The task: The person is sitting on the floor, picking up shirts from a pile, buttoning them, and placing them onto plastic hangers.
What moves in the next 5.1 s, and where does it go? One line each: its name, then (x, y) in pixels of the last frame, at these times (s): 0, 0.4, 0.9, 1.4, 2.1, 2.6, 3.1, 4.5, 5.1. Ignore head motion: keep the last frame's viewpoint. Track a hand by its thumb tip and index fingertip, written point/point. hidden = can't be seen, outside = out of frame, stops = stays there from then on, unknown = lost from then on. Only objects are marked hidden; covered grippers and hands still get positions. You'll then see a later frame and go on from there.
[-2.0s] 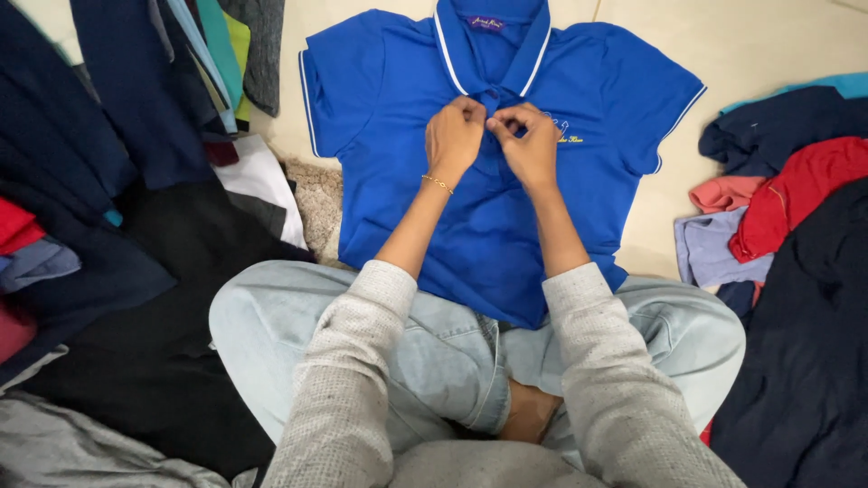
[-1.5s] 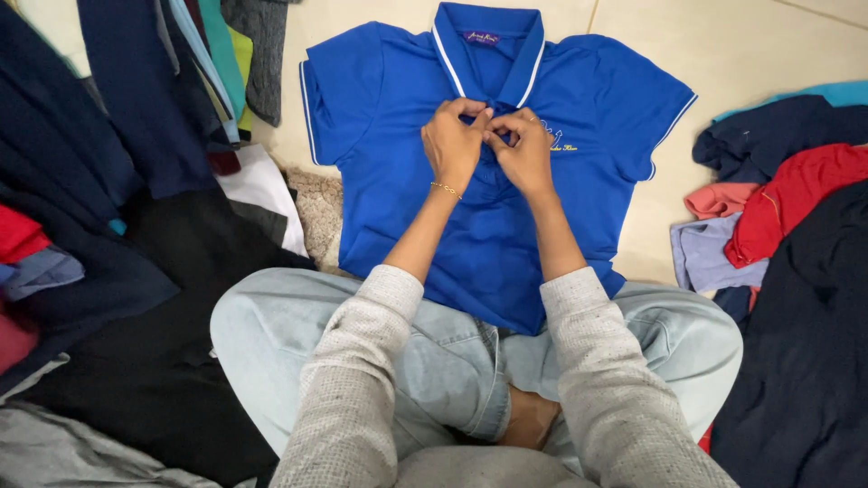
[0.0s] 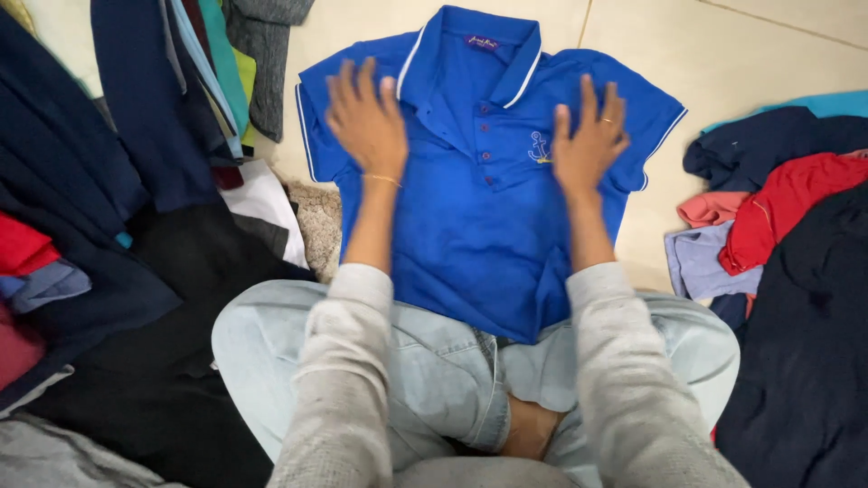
blue polo shirt with anchor logo: (483, 197) (492, 180) (497, 195) (487, 210) (482, 218) (472, 215) (471, 181) (493, 210) (493, 214)
black plastic hanger: hidden hidden hidden (610, 290) (563, 237) (713, 319) (582, 241) (625, 152) (643, 147)
left hand: (386, 79)/(367, 59) (393, 75)/(353, 38) (477, 333)/(472, 322) (476, 276)/(472, 269) (467, 237)/(459, 236) (481, 313)/(484, 303) (395, 237)/(365, 217) (448, 139)/(435, 112) (456, 125)/(439, 96)
right hand: (562, 106)/(587, 76) (613, 101)/(631, 73) (589, 334)/(582, 331) (516, 322)/(514, 310) (605, 270)/(595, 256) (762, 353)/(784, 371) (597, 258)/(603, 250) (646, 175)/(672, 205) (670, 183)/(672, 200)

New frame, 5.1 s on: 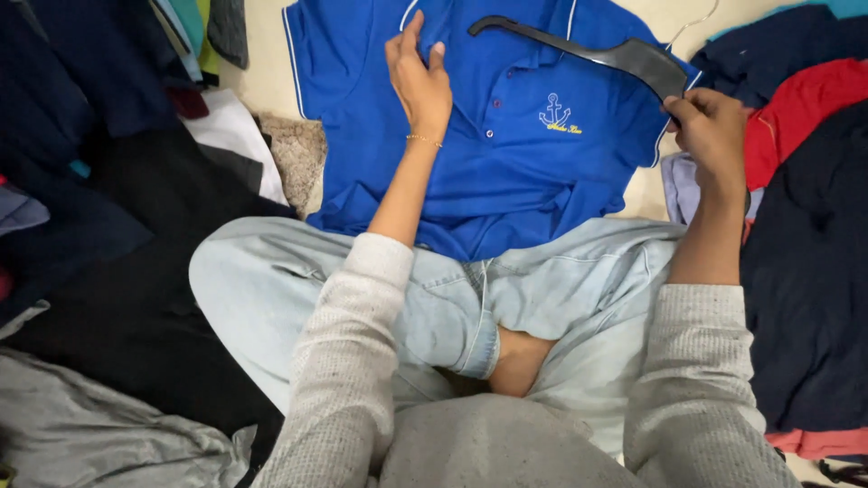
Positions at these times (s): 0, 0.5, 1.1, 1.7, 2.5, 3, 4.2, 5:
black plastic hanger: (640, 61) (521, 20) (489, 10) outside outside (501, 2) outside outside
left hand: (437, 47)/(415, 12) (477, 27)/outside outside outside (431, 5)/outside (444, 17)/outside (398, 76)/(346, 27) (475, 207)/(447, 165)
right hand: (668, 100)/(669, 119) (549, 51)/(552, 61) (503, 32)/(503, 39) (583, 19)/(582, 34) (526, 77)/(528, 54) (516, 20)/(529, 6) (657, 191)/(668, 164) (732, 261)/(719, 254)

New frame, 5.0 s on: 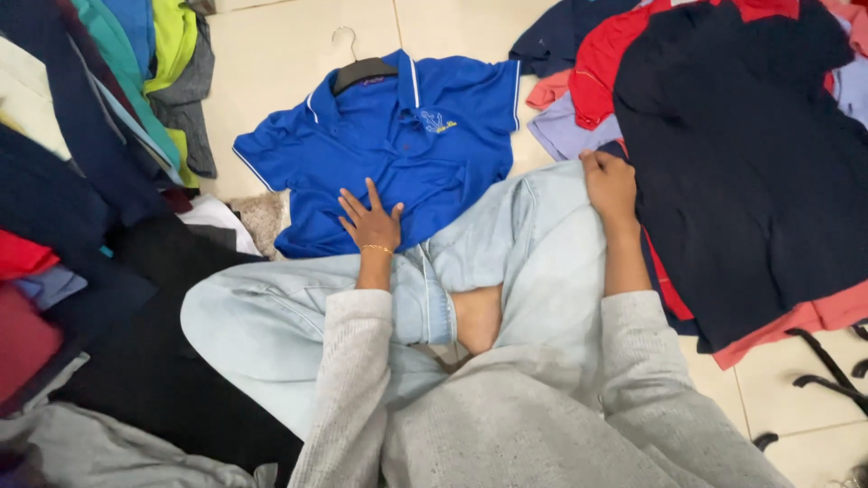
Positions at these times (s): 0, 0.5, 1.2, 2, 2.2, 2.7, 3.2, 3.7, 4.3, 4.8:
blue polo shirt with anchor logo: (393, 165) (393, 165) (399, 162) (399, 169) (398, 167) (394, 165) (397, 166) (415, 165) (433, 173) (428, 163)
black plastic hanger: (364, 69) (364, 69) (364, 69) (364, 69) (364, 69) (364, 69) (364, 69) (379, 77) (391, 86) (392, 75)
left hand: (400, 205)/(367, 182) (454, 245)/(435, 220) (348, 201)/(326, 205) (310, 193)/(284, 197) (308, 194)/(289, 201) (301, 195)/(293, 199) (317, 192)/(299, 196) (333, 182)/(309, 171) (359, 168)/(337, 155) (333, 153)/(311, 160)
right hand: (585, 153)/(584, 158) (599, 192)/(612, 169) (581, 167)/(583, 171) (517, 162)/(518, 155) (508, 158)/(511, 151) (499, 156)/(501, 154) (486, 151)/(501, 132) (527, 168)/(542, 155) (548, 168)/(546, 163) (534, 141)/(546, 143)

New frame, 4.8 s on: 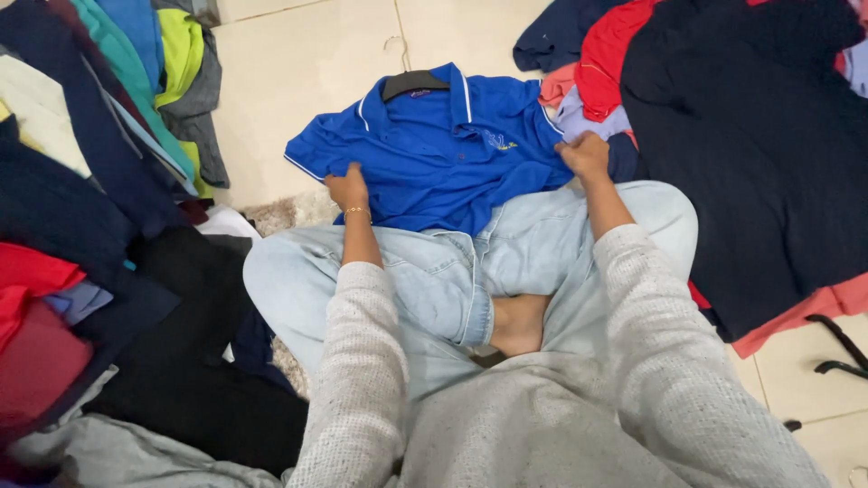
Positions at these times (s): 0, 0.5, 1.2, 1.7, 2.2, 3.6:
blue polo shirt with anchor logo: (450, 168) (451, 181) (468, 170) (528, 187) (557, 272) (566, 264)
black plastic hanger: (412, 81) (416, 91) (451, 85) (546, 58) (581, 178) (597, 189)
left hand: (356, 163)/(334, 171) (344, 161)/(296, 176) (378, 131)/(364, 121) (333, 194)/(336, 171) (441, 266)/(429, 234) (556, 299)/(543, 296)
right hand: (560, 143)/(572, 143) (546, 107)/(552, 91) (557, 105)/(564, 79) (723, 110)/(724, 99) (708, 213)/(712, 208) (556, 304)/(559, 301)

